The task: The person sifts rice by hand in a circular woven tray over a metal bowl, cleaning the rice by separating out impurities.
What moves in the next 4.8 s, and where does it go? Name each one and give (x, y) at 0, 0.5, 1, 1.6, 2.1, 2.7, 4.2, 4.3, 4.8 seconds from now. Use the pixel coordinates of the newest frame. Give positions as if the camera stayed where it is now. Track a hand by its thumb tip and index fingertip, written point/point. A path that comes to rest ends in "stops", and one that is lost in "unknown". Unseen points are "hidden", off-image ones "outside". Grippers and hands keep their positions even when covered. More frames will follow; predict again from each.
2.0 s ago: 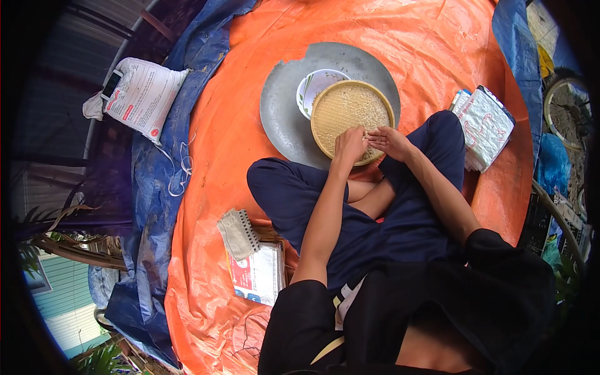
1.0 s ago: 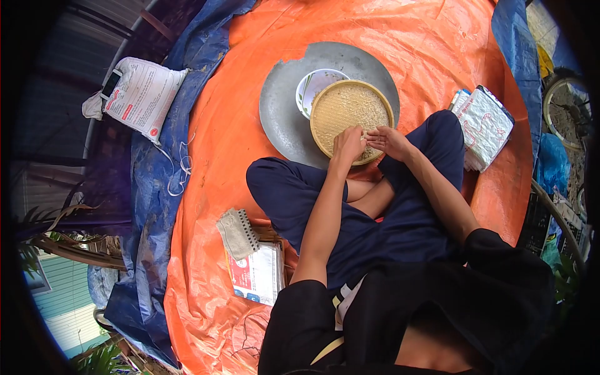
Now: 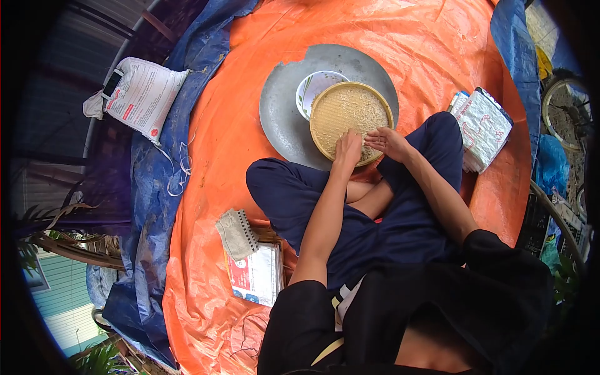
left hand: (356, 146)/(357, 140) (357, 145)/(358, 142) (357, 146)/(358, 141) (357, 146)/(358, 141) (355, 140)/(356, 142) (361, 144)/(355, 143) (348, 125)/(346, 133) (346, 129)/(342, 134) (345, 129)/(340, 134)

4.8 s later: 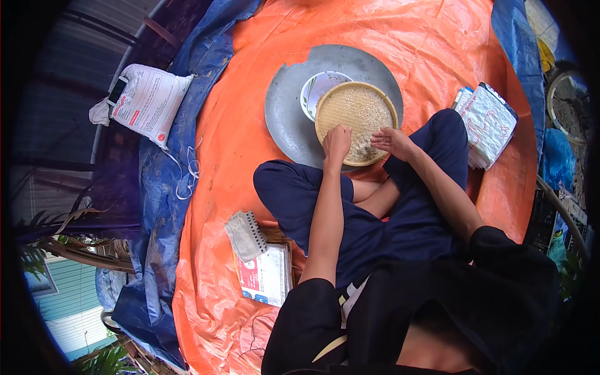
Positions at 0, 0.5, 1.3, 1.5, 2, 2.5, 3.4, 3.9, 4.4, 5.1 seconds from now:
left hand: (350, 129)/(345, 134) (352, 131)/(347, 136) (367, 132)/(363, 134) (367, 141)/(365, 141) (361, 141)/(360, 142) (358, 138)/(359, 140) (367, 146)/(365, 138) (366, 144)/(366, 146) (366, 144)/(366, 145) (373, 152)/(371, 139)

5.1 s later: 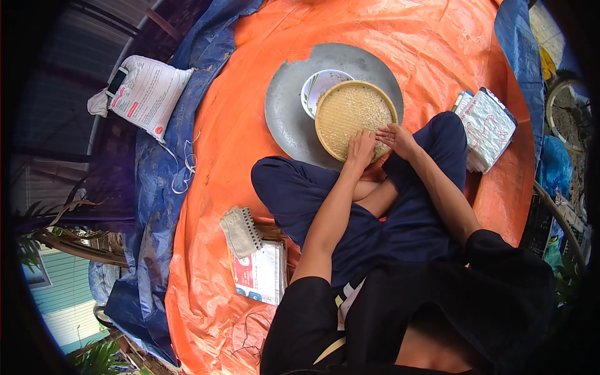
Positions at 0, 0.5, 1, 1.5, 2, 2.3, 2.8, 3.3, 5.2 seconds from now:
left hand: (372, 152)/(371, 138) (373, 151)/(373, 139) (370, 145)/(370, 144) (360, 135)/(362, 136) (359, 133)/(358, 135) (359, 134)/(359, 137) (359, 134)/(359, 136) (360, 135)/(360, 137) (365, 139)/(364, 141)

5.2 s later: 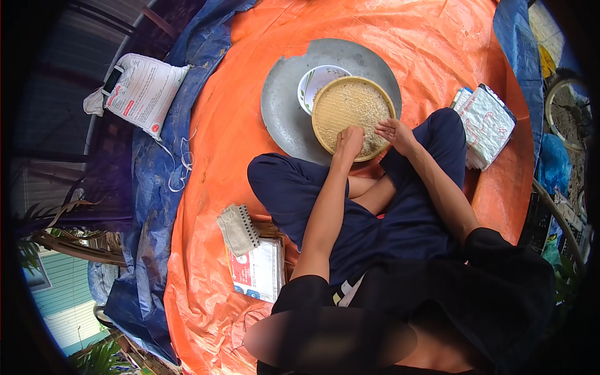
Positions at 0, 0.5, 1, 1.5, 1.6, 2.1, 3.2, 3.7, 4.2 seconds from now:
left hand: (363, 136)/(361, 137) (364, 136)/(362, 136) (363, 133)/(360, 135) (359, 121)/(361, 123) (358, 119)/(361, 122) (355, 117)/(357, 119) (336, 109)/(347, 104) (345, 122)/(345, 103) (345, 116)/(349, 97)

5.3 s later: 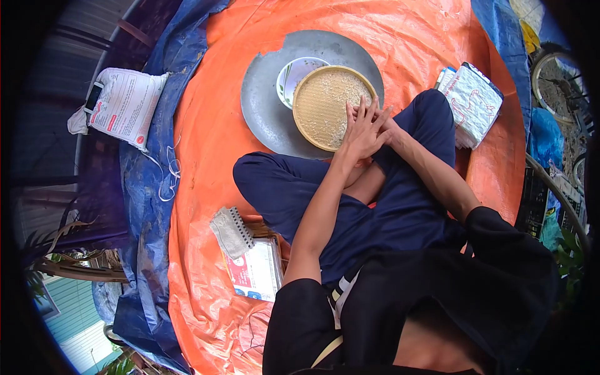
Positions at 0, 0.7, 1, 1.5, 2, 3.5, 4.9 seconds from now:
rice grains: (343, 97) (343, 97) (343, 97) (346, 112) (354, 112) (348, 111) (349, 110)
left hand: (392, 132)/(392, 108) (389, 128)/(389, 105) (381, 120)/(375, 98) (335, 110)/(329, 101) (345, 122)/(344, 114) (333, 119)/(329, 117) (333, 116)/(330, 116)

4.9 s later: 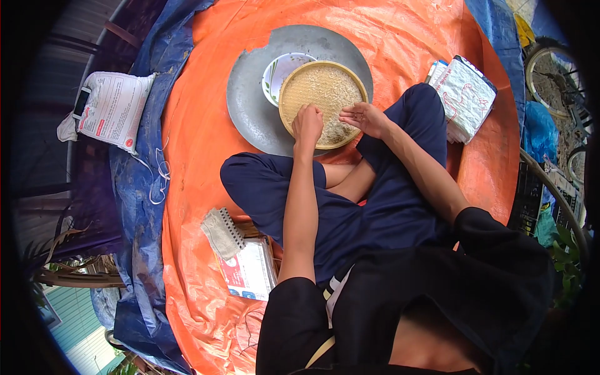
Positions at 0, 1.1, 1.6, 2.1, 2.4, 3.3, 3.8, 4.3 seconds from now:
left hand: (320, 113)/(317, 113) (324, 116)/(321, 115) (335, 116)/(328, 105) (335, 123)/(336, 120) (333, 122)/(333, 122) stops

